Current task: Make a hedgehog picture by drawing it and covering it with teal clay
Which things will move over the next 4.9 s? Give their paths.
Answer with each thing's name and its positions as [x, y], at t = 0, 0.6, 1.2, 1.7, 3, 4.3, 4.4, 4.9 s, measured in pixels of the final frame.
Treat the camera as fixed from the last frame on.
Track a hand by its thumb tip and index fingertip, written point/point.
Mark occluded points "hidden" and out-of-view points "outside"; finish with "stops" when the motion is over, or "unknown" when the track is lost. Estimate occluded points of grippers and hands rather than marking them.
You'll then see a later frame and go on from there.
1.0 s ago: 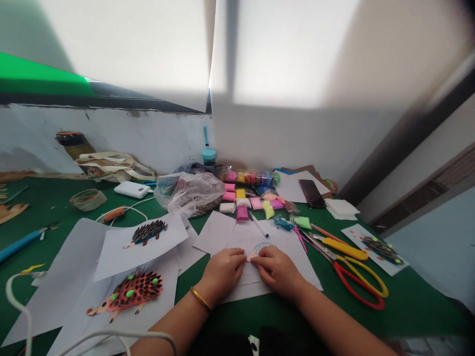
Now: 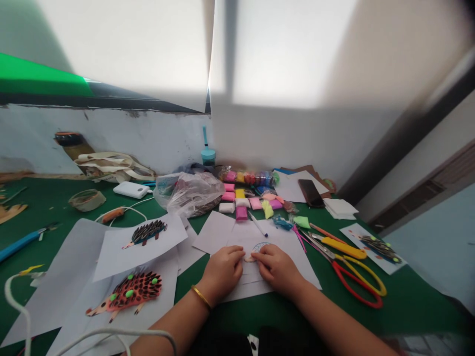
pink plastic sculpting tool: [299, 239] [299, 239] [299, 239] [299, 239] [299, 239] [271, 248] [263, 249] [262, 253]
left hand: [239, 261]/[248, 255] [242, 267]/[250, 263] [245, 268]/[255, 260] [248, 267]/[256, 253] [256, 278]/[262, 263] [247, 281]/[252, 274] stops
right hand: [260, 263]/[249, 257] [259, 263]/[249, 259] [262, 257]/[252, 251] [263, 256]/[253, 252] [271, 255]/[263, 251] [280, 255]/[277, 261] [274, 253]/[265, 255] [266, 249]/[263, 253]

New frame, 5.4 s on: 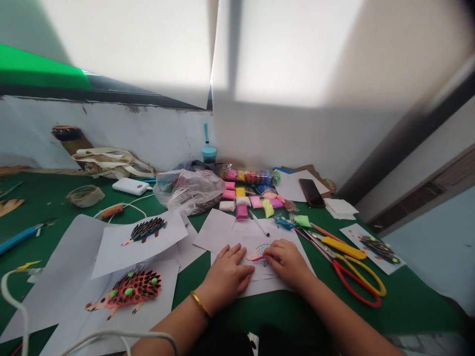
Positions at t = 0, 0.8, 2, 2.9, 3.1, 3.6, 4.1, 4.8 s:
pink plastic sculpting tool: [262, 258] [262, 260] [296, 243] stops
left hand: [249, 275]/[254, 271] [250, 275]/[255, 272] [249, 275]/[254, 271] [249, 275]/[254, 270] [249, 275]/[254, 271] [247, 273]/[254, 266] [247, 270]/[253, 260] [246, 271]/[252, 260]
right hand: [265, 255]/[262, 258] [266, 257]/[264, 260] [273, 267]/[261, 259] [262, 267]/[248, 261] [261, 268]/[249, 262] [264, 257]/[253, 252] [267, 255]/[256, 252] [267, 254]/[255, 250]

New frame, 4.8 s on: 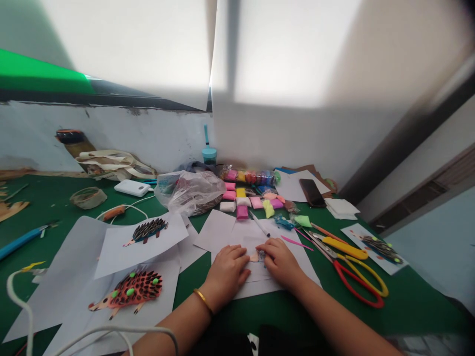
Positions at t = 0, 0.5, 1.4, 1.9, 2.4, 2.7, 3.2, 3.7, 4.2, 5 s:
white paper with blue hedgehog drawing: [260, 257] [260, 257] [260, 257] [260, 257] [260, 257] [260, 257] [260, 257] [260, 257] [260, 260] [247, 251]
pink plastic sculpting tool: [297, 243] [297, 243] [297, 243] [297, 243] [297, 243] [292, 241] [292, 239] [289, 246] [285, 244] [258, 222]
left hand: [247, 271]/[253, 260] [245, 271]/[251, 253] [245, 270]/[253, 257] [244, 271]/[251, 257] [243, 270]/[253, 255] [244, 270]/[253, 257] [245, 269]/[253, 260] [247, 272]/[252, 263] [246, 268]/[251, 245] [244, 276]/[244, 270]
right hand: [268, 255]/[256, 250] [268, 255]/[255, 249] [263, 272]/[248, 265] [266, 265]/[250, 258] [293, 241]/[293, 236] [297, 242]/[296, 245] [297, 241]/[297, 244] [284, 251]/[292, 255] [283, 250]/[290, 253] [255, 225]/[256, 223]

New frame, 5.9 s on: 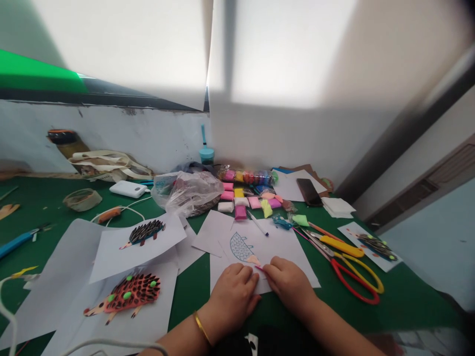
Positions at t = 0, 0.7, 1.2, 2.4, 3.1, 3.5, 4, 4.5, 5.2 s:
left hand: [258, 297]/[260, 280] [257, 297]/[260, 278] [258, 297]/[261, 265] [261, 296]/[260, 260] [262, 291]/[258, 260] [262, 290]/[262, 262] [260, 290]/[263, 267] [263, 293]/[262, 263] [263, 295]/[262, 261]
right hand: [267, 270]/[266, 275] [267, 269]/[265, 275] [269, 265]/[265, 268] [268, 264]/[262, 265] [263, 262]/[259, 264] [268, 264]/[263, 266] [269, 270]/[263, 271] [267, 268]/[262, 270] [264, 261]/[259, 262]

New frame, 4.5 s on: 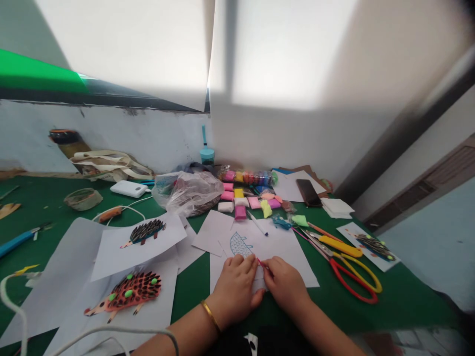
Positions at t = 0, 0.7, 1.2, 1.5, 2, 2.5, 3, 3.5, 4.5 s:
left hand: [263, 292]/[262, 263] [263, 293]/[261, 260] [242, 271]/[256, 261] [246, 267]/[251, 269] [245, 272]/[252, 259] [246, 268]/[250, 262] [248, 272]/[258, 261] [248, 274]/[259, 262] [245, 269]/[255, 256]

